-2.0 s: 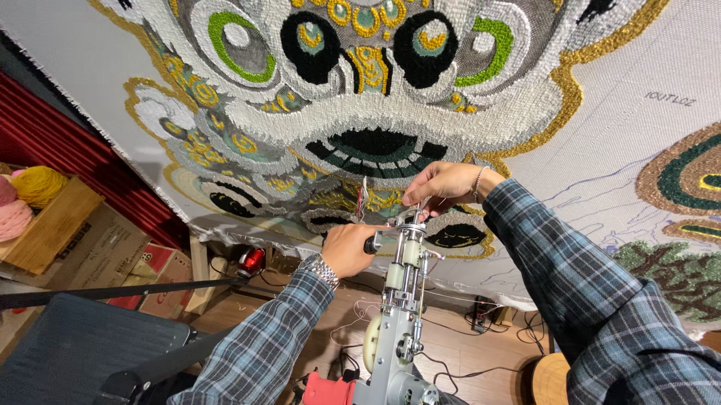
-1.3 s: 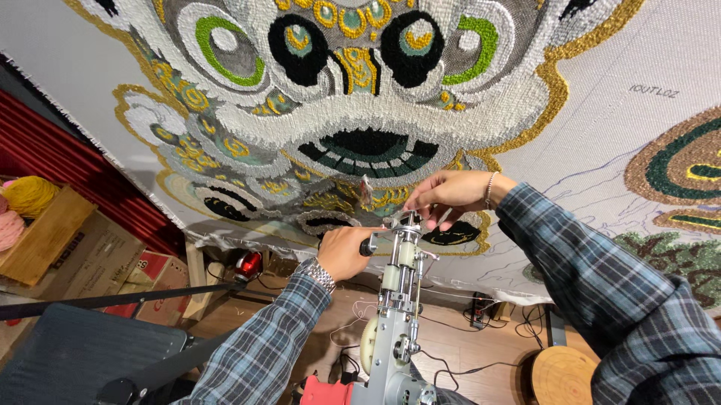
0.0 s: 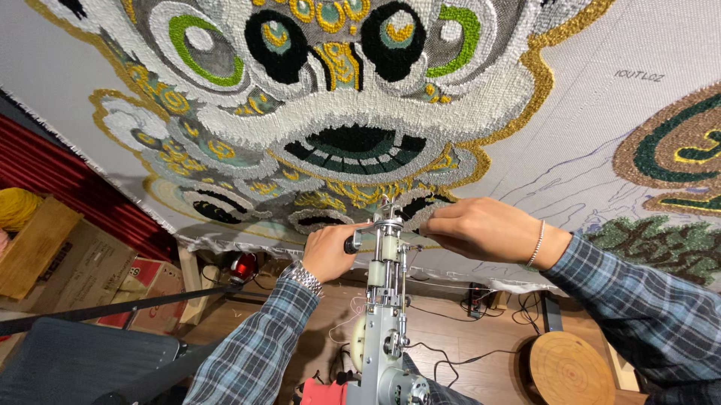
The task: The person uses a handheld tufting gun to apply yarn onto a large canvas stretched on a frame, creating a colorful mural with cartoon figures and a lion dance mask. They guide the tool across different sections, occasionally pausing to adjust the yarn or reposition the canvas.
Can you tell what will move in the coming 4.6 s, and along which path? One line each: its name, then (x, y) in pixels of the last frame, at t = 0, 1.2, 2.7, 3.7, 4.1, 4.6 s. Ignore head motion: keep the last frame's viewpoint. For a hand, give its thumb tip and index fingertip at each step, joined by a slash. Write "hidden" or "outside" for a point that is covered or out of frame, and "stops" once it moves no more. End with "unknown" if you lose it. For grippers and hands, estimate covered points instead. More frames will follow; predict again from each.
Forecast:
wire threader with yarn tassel: (386, 201) (382, 196) (376, 205) (374, 212) (368, 215) hidden
pink yarn strand: (415, 246) (412, 244) (411, 228) (417, 233) stops
right hand: (439, 245)/(429, 233) (429, 246)/(430, 240) (432, 244)/(421, 222) (427, 231)/(416, 213) (424, 228)/(408, 209) (414, 214)/(409, 207)

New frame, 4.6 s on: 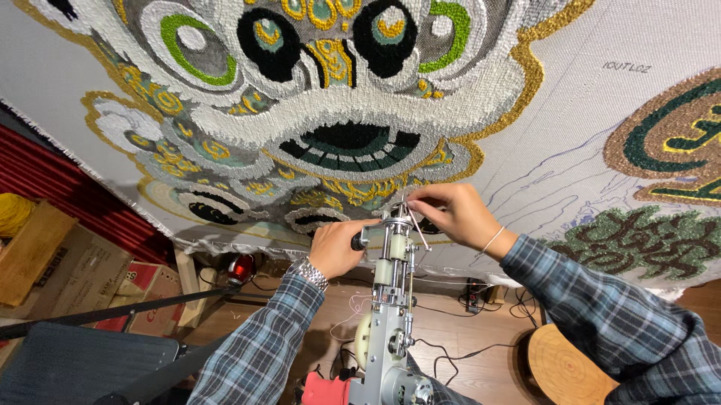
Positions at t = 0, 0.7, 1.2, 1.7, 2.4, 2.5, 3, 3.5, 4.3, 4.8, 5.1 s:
tufting gun with red handle: (386, 324) (389, 328) (388, 327) (378, 322) (366, 317) (366, 317) (368, 316) (365, 318) stops
wire threader with yarn tassel: hidden hidden (423, 222) (410, 228) hidden hidden hidden (395, 302) (400, 295) (403, 291) (390, 252)
pink yarn strand: (418, 228) (422, 230) (420, 230) (402, 223) (381, 218) (381, 218) (383, 220) (378, 221) (375, 224) (372, 220) (368, 220)
left hand: (362, 245)/(378, 222) (368, 248)/(384, 223) (365, 247)/(380, 220) (368, 241)/(371, 215) (360, 243)/(352, 236) (359, 243)/(352, 235) (360, 244)/(357, 231) (365, 247)/(358, 240) (361, 251)/(356, 239) stops
right hand: (414, 207)/(409, 200) (411, 211)/(395, 208) (449, 240)/(442, 238) (420, 234)/(415, 234) (398, 232)/(390, 232) (401, 231)/(395, 232) (387, 243)/(379, 242) (384, 245)/(376, 248) (383, 244)/(380, 234) (381, 238)/(379, 233) (398, 227)/(392, 225)

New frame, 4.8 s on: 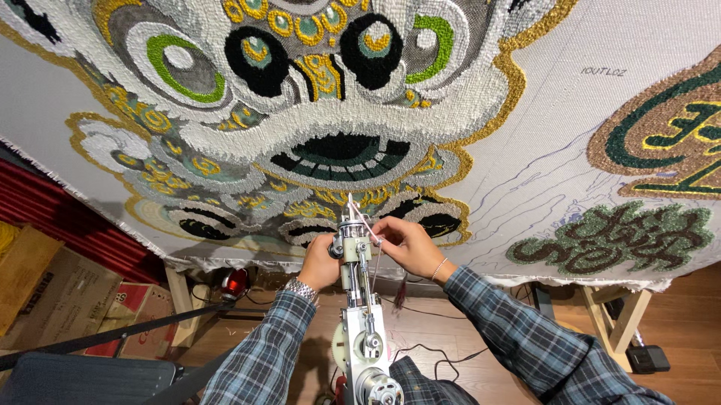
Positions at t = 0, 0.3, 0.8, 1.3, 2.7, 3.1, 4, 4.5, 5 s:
tufting gun with red handle: (363, 322) (360, 320) (358, 317) (359, 320) (337, 307) (363, 264) (387, 249) stops
wire threader with yarn tassel: (401, 292) (386, 254) (437, 237) hidden (420, 222) (442, 175) (489, 170) (491, 176) (503, 176)
pink yarn strand: (366, 224) (362, 224) (357, 225) (359, 228) (344, 250) (338, 176) (367, 174) stops
left hand: (355, 254)/(350, 243) (351, 252)/(348, 243) (347, 253)/(345, 245) (352, 259)/(349, 247) (325, 244)/(331, 237) (319, 198)/(321, 196) (334, 187)/(322, 179) (335, 188)/(324, 184) (336, 193)/(326, 188)
right hand: (377, 241)/(375, 236) (393, 228)/(387, 227) (479, 192)/(478, 190) (415, 208)/(416, 206) (481, 163)/(474, 158) (509, 127)/(512, 122) (580, 123)/(577, 126) (562, 114)/(568, 108) (560, 108)/(565, 108)

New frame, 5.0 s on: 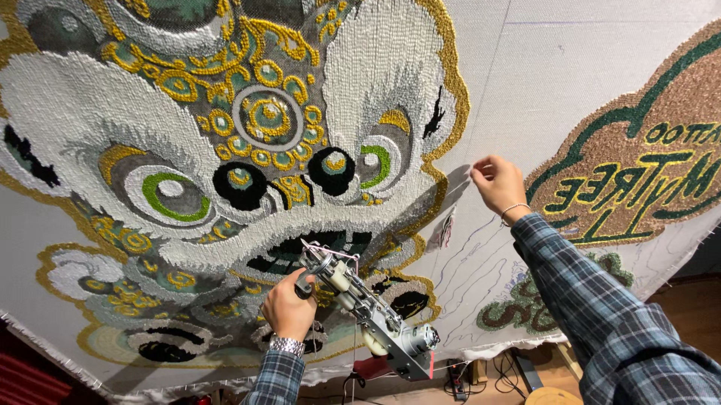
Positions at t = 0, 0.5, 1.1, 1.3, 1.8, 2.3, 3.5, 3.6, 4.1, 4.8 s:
tufting gun with red handle: (374, 317) (371, 307) (375, 288) (378, 291) (378, 286) (394, 277) (422, 295) stops
pink yarn strand: (340, 254) (328, 250) (330, 323) (329, 328) (325, 329) (334, 293) (369, 304) (370, 306) (371, 301) (370, 310)
left hand: (313, 273)/(303, 272) (308, 273)/(299, 278) (307, 280)/(302, 294) (309, 288)/(305, 298) (316, 309)/(267, 301) (355, 309)/(336, 293) (386, 319)/(385, 313) (386, 325)/(382, 319) (379, 304)/(372, 298) (381, 314)/(381, 310)
right hand: (473, 170)/(477, 169) (456, 212)/(458, 213) (431, 336)/(411, 318) (405, 328)/(411, 334) (414, 321)/(414, 330) (432, 311)/(427, 321) (467, 332)/(459, 337) (470, 334)/(461, 338) stops

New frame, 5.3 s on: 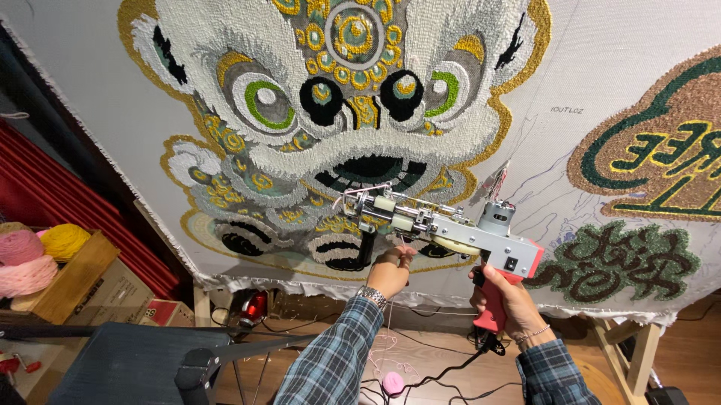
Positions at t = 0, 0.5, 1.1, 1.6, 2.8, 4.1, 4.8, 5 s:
tufting gun with red handle: (448, 228) (450, 230) (446, 234) (433, 256) (350, 257) (180, 117) (187, 83) (199, 85)
pink yarn strand: (401, 243) (400, 247) (380, 275) (367, 306) (356, 352) (187, 351) (236, 233) (206, 240)
left hand: (408, 254)/(413, 254) (415, 263)/(407, 254) (386, 259)/(362, 247) (367, 280)/(363, 274) (211, 329)/(230, 321) (123, 190)/(145, 195) (134, 122)/(150, 131) (146, 119)/(162, 128)
right hand: (488, 269)/(478, 276) (488, 270)/(477, 278) (491, 270)/(481, 278) (489, 293)/(477, 300) (453, 397)/(472, 383) (352, 303)/(339, 308) (364, 266)/(374, 275) (349, 254)/(358, 267)

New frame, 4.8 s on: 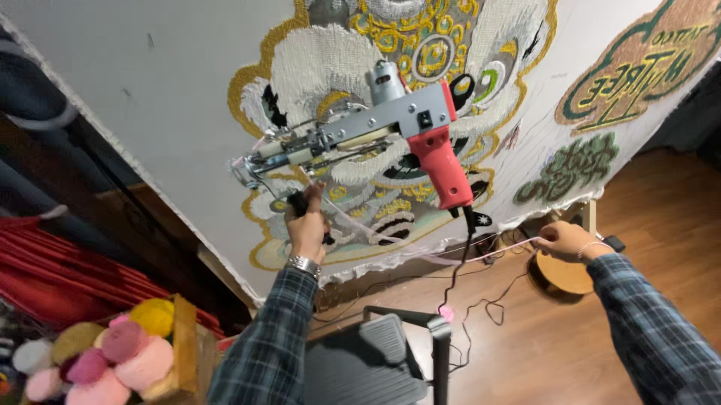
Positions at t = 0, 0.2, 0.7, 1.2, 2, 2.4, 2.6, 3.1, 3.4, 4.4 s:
tufting gun with red handle: (360, 128) (358, 126) (389, 147) (401, 115) (350, 70) (374, 64) (391, 59) outside outside outside
pink yarn strand: (434, 258) (407, 276) (390, 218) (411, 180) (333, 125) (346, 134) (371, 122) (405, 30) outside outside
left hand: (318, 188)/(324, 191) (312, 180)/(321, 183) (338, 169)/(347, 170) (350, 137)/(353, 142) (301, 93)/(307, 101) (326, 89)/(333, 97) (341, 79)/(347, 85) outside/(356, 4) outside outside
right hand: (537, 242)/(543, 246) (527, 237)/(533, 245) (504, 195)/(501, 204) (514, 131)/(517, 123) (428, 28)/(409, 56) (413, 74)/(407, 87) (434, 71)/(434, 86) outside/(485, 15) outside outside

